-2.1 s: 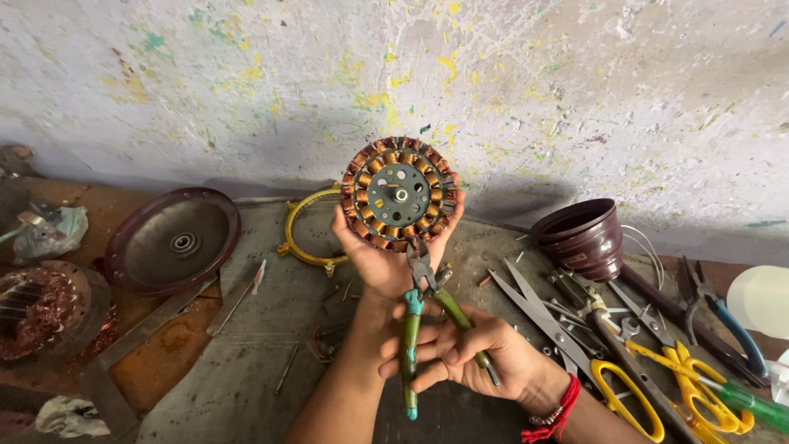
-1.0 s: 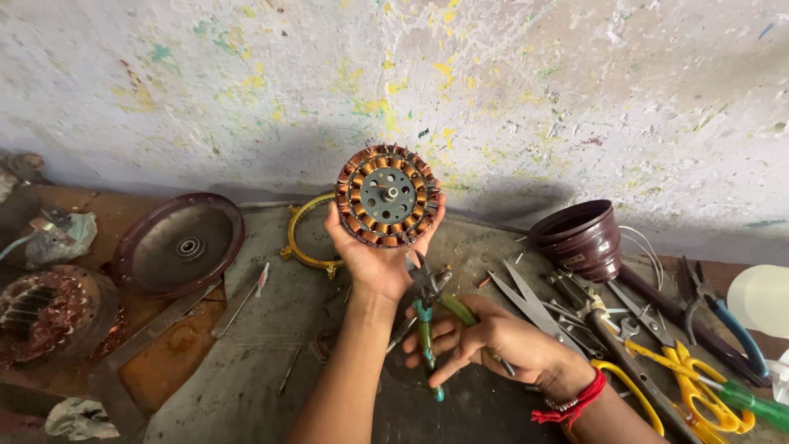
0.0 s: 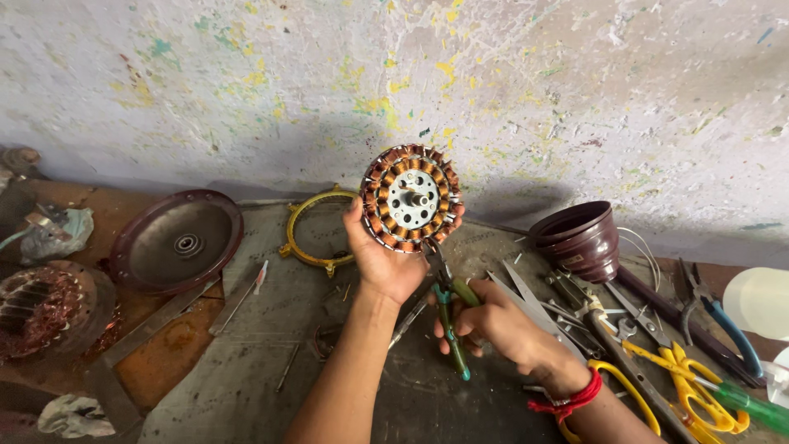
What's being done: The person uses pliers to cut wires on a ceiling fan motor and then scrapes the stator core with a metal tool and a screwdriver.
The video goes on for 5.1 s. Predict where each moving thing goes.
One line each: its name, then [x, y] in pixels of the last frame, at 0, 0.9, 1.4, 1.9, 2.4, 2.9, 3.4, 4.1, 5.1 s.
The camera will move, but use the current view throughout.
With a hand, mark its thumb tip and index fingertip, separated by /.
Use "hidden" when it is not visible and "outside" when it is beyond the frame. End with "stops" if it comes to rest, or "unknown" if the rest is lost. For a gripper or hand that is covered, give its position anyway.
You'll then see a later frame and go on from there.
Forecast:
copper-wound fan stator: [412, 199] [392, 198] [409, 201] [409, 202] [376, 195] [385, 195] [399, 198] [413, 204] [395, 203]
green-handled cutting pliers: [454, 300] [441, 305] [449, 301] [458, 310] [455, 304] [468, 285] [473, 291] [473, 294] [468, 313]
left hand: [353, 196]/[415, 166] [330, 200]/[400, 165] [345, 199]/[420, 173] [339, 203]/[433, 173] [316, 203]/[382, 164] [319, 201]/[381, 161] [337, 193]/[400, 165] [354, 191]/[420, 168] [333, 202]/[415, 170]
right hand: [464, 327]/[435, 303] [464, 343]/[409, 307] [463, 336]/[424, 305] [474, 335]/[429, 316] [472, 332]/[420, 304] [478, 312]/[443, 282] [480, 312]/[455, 298] [484, 313]/[459, 304] [491, 340]/[429, 315]

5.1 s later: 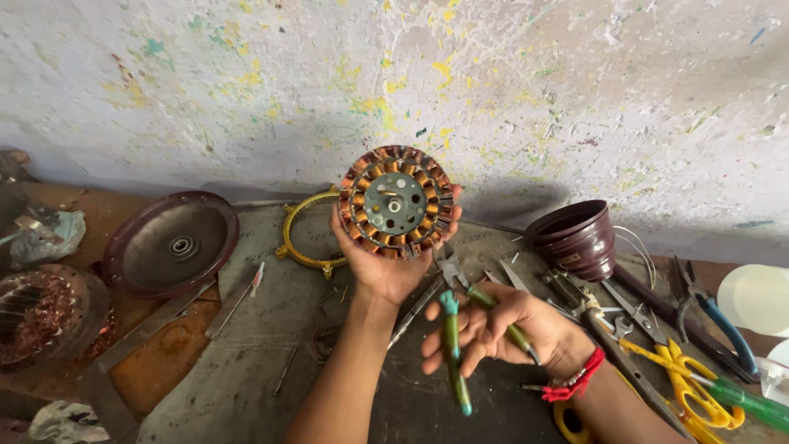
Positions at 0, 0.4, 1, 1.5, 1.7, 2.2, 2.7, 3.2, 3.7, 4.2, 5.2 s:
copper-wound fan stator: [396, 202] [396, 201] [403, 204] [410, 202] [419, 205] [420, 206] [403, 201] [425, 209] [431, 214] stops
green-handled cutting pliers: [470, 314] [456, 322] [461, 320] [466, 315] [468, 310] [466, 307] [493, 305] [502, 307] stops
left hand: [332, 200]/[416, 168] [330, 208]/[421, 168] [335, 203]/[430, 169] [343, 196]/[438, 173] [355, 194]/[440, 175] [361, 196]/[416, 171] [347, 199]/[399, 173] [375, 196]/[422, 177] [378, 200]/[434, 183] [380, 202]/[431, 184] [374, 202]/[430, 183]
right hand: [493, 341]/[430, 316] [481, 345]/[419, 328] [484, 331]/[428, 324] [452, 321]/[445, 318] [452, 321]/[449, 317] [462, 317]/[451, 312] [490, 275]/[489, 263] [415, 350]/[437, 361] [414, 343]/[434, 358] [423, 334]/[442, 351] [420, 330]/[438, 350]

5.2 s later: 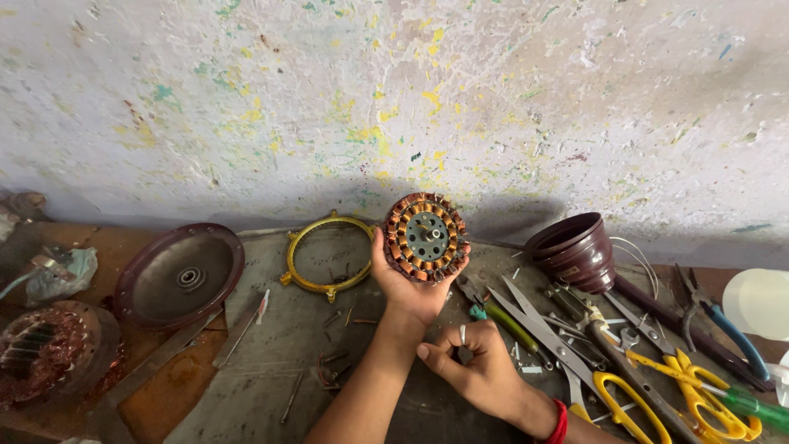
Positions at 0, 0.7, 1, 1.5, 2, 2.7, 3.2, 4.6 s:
copper-wound fan stator: [427, 238] [410, 230] [413, 233] [461, 238] [463, 252] [411, 226] [422, 234] [434, 236]
left hand: [373, 228]/[426, 207] [358, 237]/[404, 204] [363, 236]/[409, 206] [411, 228]/[456, 217] [421, 222]/[483, 225] [359, 220]/[426, 200] [373, 225]/[433, 208] [394, 225]/[444, 208]
right hand: [423, 351]/[441, 370] [444, 312]/[455, 337] [460, 302]/[448, 297] [485, 267]/[479, 260] [476, 273]/[493, 260] [484, 293]/[503, 278] [460, 300]/[476, 293] [442, 323]/[447, 330]

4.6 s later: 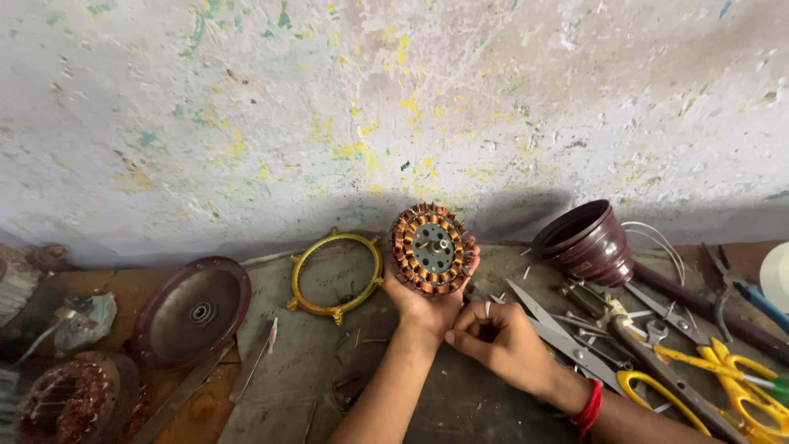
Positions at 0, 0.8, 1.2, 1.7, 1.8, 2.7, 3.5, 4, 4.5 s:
copper-wound fan stator: [433, 249] [434, 252] [434, 254] [433, 253] [432, 254] [435, 252] [405, 246] [412, 249] [416, 252]
long metal rod tool: [418, 363] [418, 363] [418, 363] [418, 363] [418, 363] [418, 363] [418, 363] [428, 366] [506, 305]
left hand: [390, 244]/[439, 219] [392, 249]/[442, 225] [393, 250]/[445, 228] [393, 248]/[443, 226] [393, 253]/[439, 229] [397, 254]/[443, 228] [372, 241]/[413, 216] [375, 243]/[424, 219] [375, 244]/[425, 220]
right hand: [451, 339]/[457, 345] [451, 344]/[458, 350] [452, 344]/[458, 350] [465, 332]/[459, 274] [461, 337]/[462, 266] [452, 349]/[451, 277] [453, 374]/[424, 346] [452, 370]/[443, 351] [497, 305]/[506, 283]

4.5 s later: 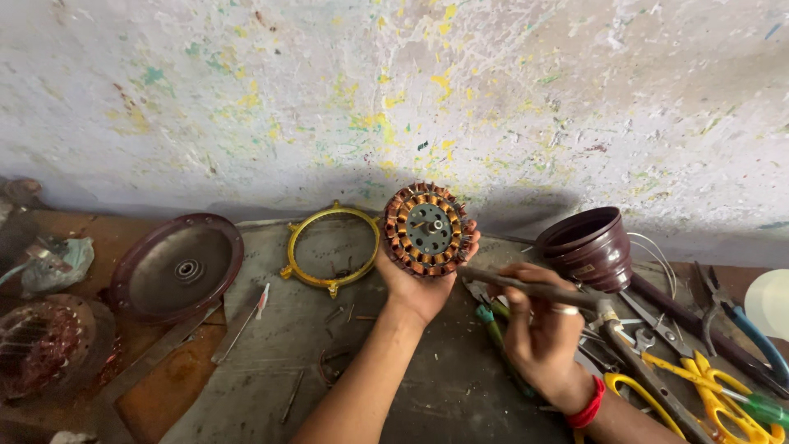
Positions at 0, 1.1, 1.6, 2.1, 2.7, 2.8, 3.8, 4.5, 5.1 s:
copper-wound fan stator: [427, 229] [441, 234] stops
long metal rod tool: [533, 289] [501, 286] [504, 286] [493, 293] [509, 293] [503, 283] [505, 256] [518, 259] [496, 244]
left hand: [385, 216]/[440, 197] [404, 226]/[447, 206] [406, 228]/[444, 207] [409, 224]/[451, 209] [411, 227]/[453, 210] [413, 226]/[456, 209] [413, 231]/[453, 218] [412, 226]/[452, 211] [413, 227]/[446, 217]
right hand: [506, 291]/[518, 270] [492, 290]/[497, 273] [489, 291]/[499, 275] [486, 300]/[492, 280] [490, 295]/[490, 278] [492, 289]/[492, 273] [486, 257]/[493, 243] [493, 257]/[500, 244] [482, 245]/[482, 231]

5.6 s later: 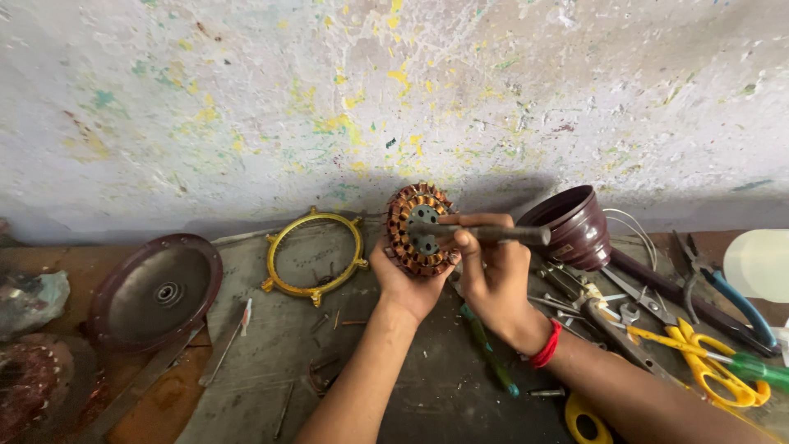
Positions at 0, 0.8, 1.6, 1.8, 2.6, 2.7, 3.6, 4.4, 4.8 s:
long metal rod tool: [480, 232] [485, 220] [494, 196] [476, 203] [452, 210] [453, 207] [466, 196] [486, 186] [479, 188]
right hand: [453, 229]/[454, 219] [459, 221]/[456, 210] [523, 202]/[518, 187] [492, 201]/[490, 191] [454, 213]/[452, 198] [457, 210]/[462, 196] [482, 194]/[477, 191] [498, 183]/[493, 180] [499, 181]/[491, 185]

